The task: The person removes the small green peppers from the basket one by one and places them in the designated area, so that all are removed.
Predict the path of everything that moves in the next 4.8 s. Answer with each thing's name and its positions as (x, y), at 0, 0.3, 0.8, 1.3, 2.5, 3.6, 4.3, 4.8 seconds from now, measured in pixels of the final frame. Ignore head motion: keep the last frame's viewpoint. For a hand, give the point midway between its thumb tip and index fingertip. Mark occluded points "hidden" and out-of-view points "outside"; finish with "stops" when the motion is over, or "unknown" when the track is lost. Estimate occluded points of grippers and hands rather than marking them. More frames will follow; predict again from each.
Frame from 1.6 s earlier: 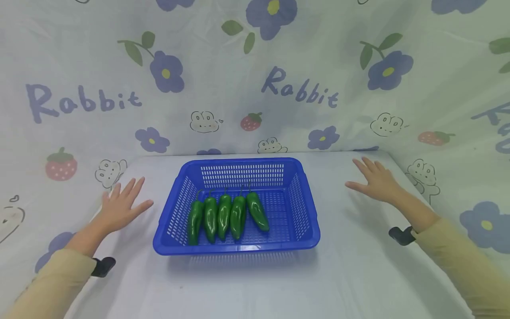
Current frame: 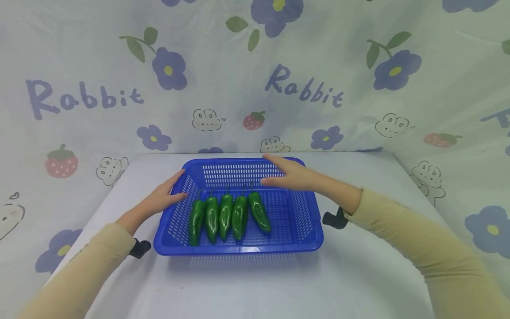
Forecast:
small green pepper: (259, 211) (259, 211) (259, 211) (259, 211) (264, 215) (263, 181) (286, 155) (311, 150)
right hand: (253, 168) (247, 170) (244, 177) (244, 196) (244, 204) (249, 168) (275, 141) (302, 136)

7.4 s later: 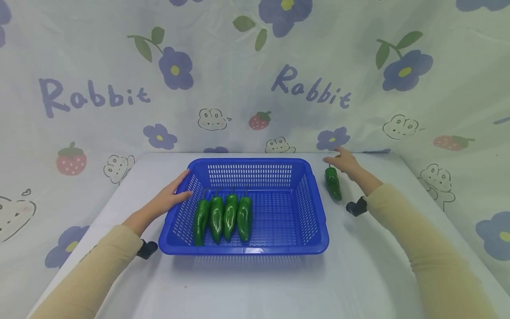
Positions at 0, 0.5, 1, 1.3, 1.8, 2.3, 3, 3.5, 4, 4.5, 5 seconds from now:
small green pepper: (245, 218) (245, 218) (245, 218) (245, 218) (245, 218) (246, 218) (244, 219) (246, 218) (246, 214) (249, 193) (265, 175)
right hand: (322, 154) (291, 150) (258, 172) (246, 182) (237, 194) (236, 203) (231, 207) (230, 209) (232, 204) (237, 180) (253, 161)

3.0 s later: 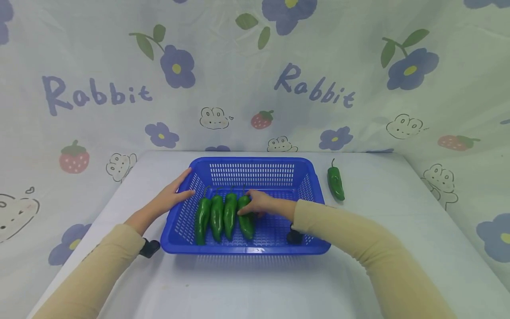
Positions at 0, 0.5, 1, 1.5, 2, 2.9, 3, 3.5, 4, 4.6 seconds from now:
small green pepper: (246, 218) (247, 217) (248, 213) (251, 192) (268, 174) (306, 150) (310, 149) (333, 153) (347, 166) (350, 177)
right hand: (233, 206) (232, 208) (234, 203) (239, 180) (255, 161) (298, 137) (302, 136) (327, 141) (341, 154) (344, 164)

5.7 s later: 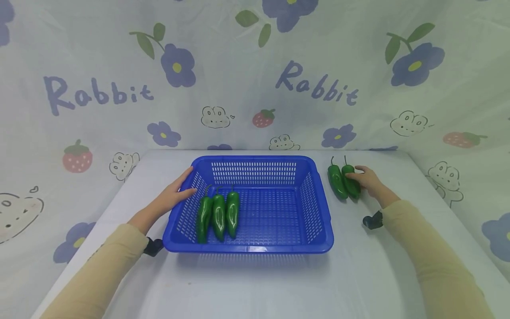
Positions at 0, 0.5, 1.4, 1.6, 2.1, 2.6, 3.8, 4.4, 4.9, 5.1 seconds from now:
right hand: (346, 171) (351, 163) (338, 139) (326, 137) (288, 145) (254, 163) (225, 195) (222, 202) stops

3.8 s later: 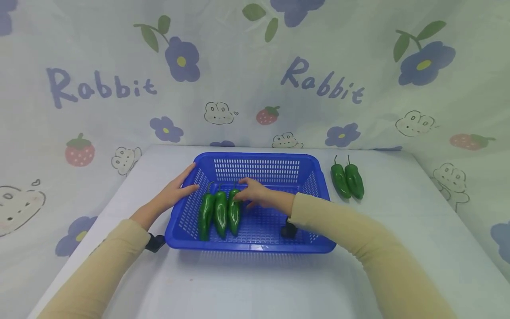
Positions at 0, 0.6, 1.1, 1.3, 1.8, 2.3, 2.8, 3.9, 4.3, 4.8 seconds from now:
small green pepper: (234, 212) (234, 212) (231, 212) (232, 212) (237, 207) (248, 201) (266, 193) (323, 175) (347, 167) (364, 164)
right hand: (227, 192) (224, 199) (220, 199) (220, 199) (226, 194) (236, 187) (255, 177) (316, 156) (340, 148) (361, 147)

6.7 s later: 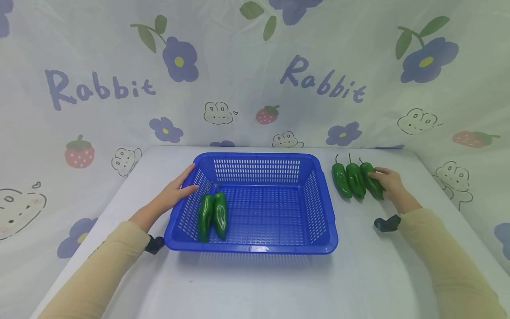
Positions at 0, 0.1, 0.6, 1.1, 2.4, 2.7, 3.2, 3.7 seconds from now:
right hand: (368, 170) (368, 171) (368, 171) (375, 166) (346, 137) (327, 135) (289, 143) (255, 160)

